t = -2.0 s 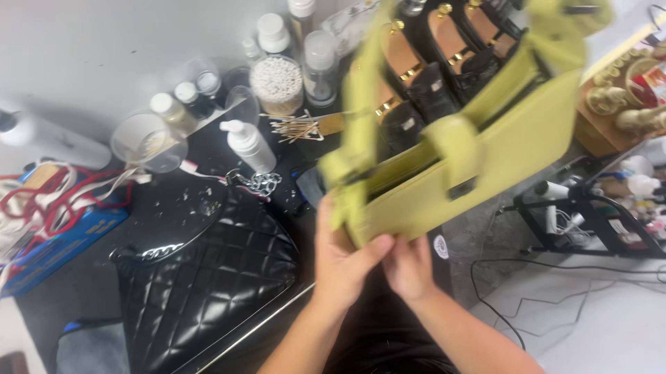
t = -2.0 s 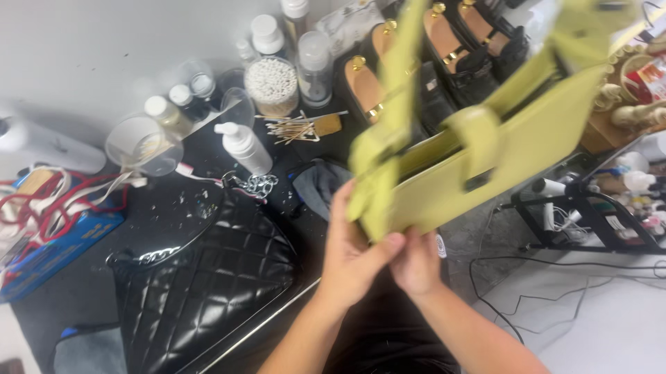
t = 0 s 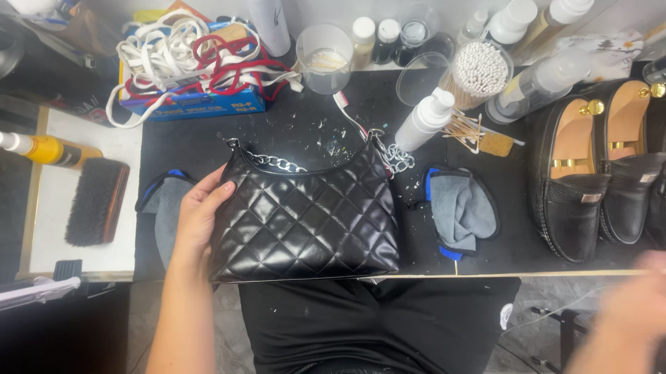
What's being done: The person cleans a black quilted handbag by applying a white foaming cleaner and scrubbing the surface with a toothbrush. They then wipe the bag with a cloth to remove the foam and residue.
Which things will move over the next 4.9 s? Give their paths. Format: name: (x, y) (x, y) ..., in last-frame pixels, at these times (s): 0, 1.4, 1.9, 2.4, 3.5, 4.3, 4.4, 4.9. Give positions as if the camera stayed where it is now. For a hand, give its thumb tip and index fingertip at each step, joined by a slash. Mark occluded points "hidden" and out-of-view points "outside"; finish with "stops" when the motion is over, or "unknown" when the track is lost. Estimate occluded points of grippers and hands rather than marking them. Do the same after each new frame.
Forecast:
black quilted handbag: (307, 221) (247, 211) (244, 223) (246, 207) (260, 214) (244, 222) stops
pink and white toothbrush: (364, 131) (353, 148) (302, 174) stops
white foam pump bottle: (424, 122) (424, 122) (424, 122) (424, 122) (415, 140) (275, 163) (275, 162) (323, 185)
left hand: (233, 188)/(233, 166) (144, 200)/(167, 156) (199, 188)/(229, 182) (214, 142)/(246, 113) (235, 136)/(245, 104) (209, 126)/(246, 105) stops
right hand: (598, 256)/(624, 248) (384, 181)/(384, 172) (356, 223)/(363, 184) (333, 185)/(338, 140) (383, 161)/(426, 116) (275, 183)/(219, 152) (273, 186)/(222, 156) (315, 206)/(276, 164)

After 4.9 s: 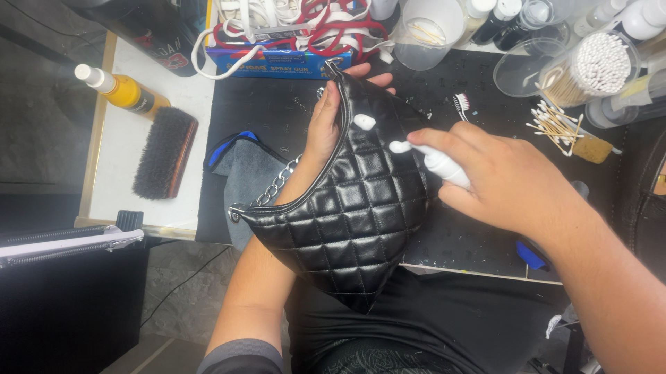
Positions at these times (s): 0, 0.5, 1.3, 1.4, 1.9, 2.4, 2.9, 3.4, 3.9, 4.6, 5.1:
black quilted handbag: (359, 195) (359, 193) (353, 191) (352, 191) (364, 176) (364, 176) (367, 176) (367, 178) (366, 177) (366, 177) (351, 174)
white foam pump bottle: (447, 168) (468, 186) (393, 184) (387, 187) (368, 217) (337, 234) (373, 251) (418, 256) (440, 209) (384, 158) (345, 189)
left hand: (327, 81)/(367, 64) (326, 81)/(363, 74) (317, 76)/(353, 65) (316, 76)/(351, 66) (309, 80)/(339, 65) (309, 80)/(338, 66) (308, 80)/(338, 63) (309, 78)/(339, 61) stops
right hand: (445, 189)/(414, 137) (460, 208)/(441, 151) (400, 203)/(349, 161) (397, 213)/(338, 168) (377, 249)/(326, 213) (341, 255)/(291, 237) (380, 277)/(326, 257) (426, 281)/(372, 253) (438, 232)/(401, 187) (400, 182)/(339, 148) (373, 217)/(312, 203)

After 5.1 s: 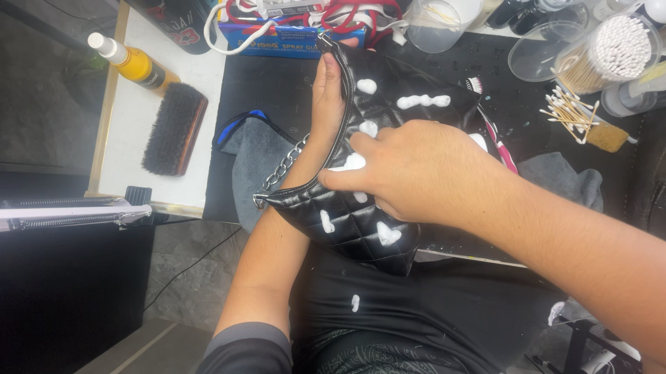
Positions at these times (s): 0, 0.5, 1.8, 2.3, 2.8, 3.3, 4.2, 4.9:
black quilted handbag: (359, 156) (378, 162) (376, 162) (373, 166) (387, 168) (379, 167) (377, 167) (381, 163)
pink and white toothbrush: (493, 132) (493, 132) (493, 132) (493, 132) (493, 132) (552, 109) (512, 162) (481, 220)
white foam pump bottle: (357, 163) (524, 68) (524, 41) stops
grey cloth with blue trim: (567, 182) (567, 182) (561, 278) (360, 281) (565, 195) (575, 194) stops
left hand: (325, 55)/(353, 41) (328, 56)/(357, 42) (322, 56)/(352, 40) (319, 60)/(350, 47) (344, 58)/(370, 39) (341, 53)/(367, 35) (344, 54)/(372, 37) (335, 56)/(361, 39)
right hand: (384, 192)/(323, 177) (496, 92)/outside (537, 263)/(552, 259) (368, 288)/(365, 282) (554, 201)/(571, 196) (502, 140)/(509, 122) (477, 205)/(477, 187) (463, 248)/(459, 231)

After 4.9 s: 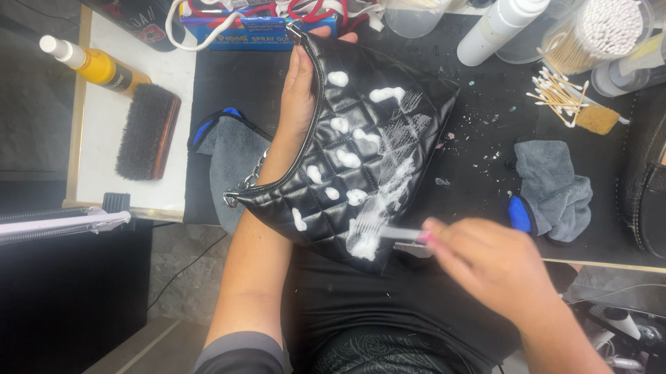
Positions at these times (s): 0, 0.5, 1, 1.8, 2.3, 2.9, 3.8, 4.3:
pink and white toothbrush: (418, 236) (432, 244) (448, 205) (430, 244) (457, 198) (392, 255) (451, 204) (432, 190)
right hand: (437, 247)/(433, 230) (442, 252)/(437, 233) (451, 214)/(451, 194) (434, 247)/(438, 227) (464, 217)/(474, 199) (421, 272)/(410, 259) (467, 210)/(468, 206) (445, 193)/(445, 191)

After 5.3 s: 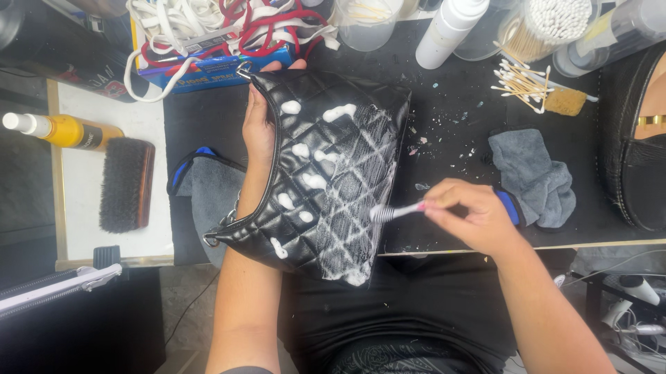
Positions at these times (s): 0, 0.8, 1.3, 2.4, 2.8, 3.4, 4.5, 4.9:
pink and white toothbrush: (419, 207) (396, 128) (429, 101) (400, 118) (391, 109) (345, 229) (341, 285) (334, 219)
right hand: (428, 218)/(430, 218) (423, 143)/(418, 135) (444, 124)/(443, 117) (423, 140)/(414, 134) (411, 126)/(402, 114) (380, 240)/(364, 224) (370, 294)/(355, 280) (365, 234)/(341, 221)

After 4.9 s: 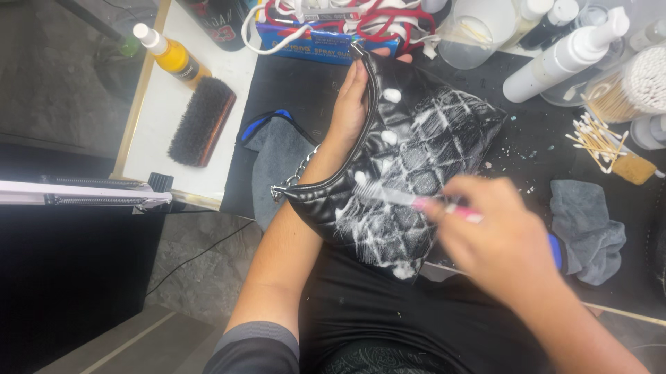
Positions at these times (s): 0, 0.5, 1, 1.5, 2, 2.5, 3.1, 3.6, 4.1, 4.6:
pink and white toothbrush: (419, 203) (438, 179) (476, 109) (442, 127) (476, 89) (446, 84) (438, 111) (477, 78) (448, 106) (454, 129)
right hand: (444, 225)/(427, 206) (460, 204)/(453, 191) (492, 140)/(483, 126) (471, 142)/(464, 130) (496, 111)/(489, 99) (463, 104)/(460, 96) (470, 117)/(459, 104) (491, 94)/(487, 82) (471, 118)/(467, 104) (474, 151)/(466, 133)

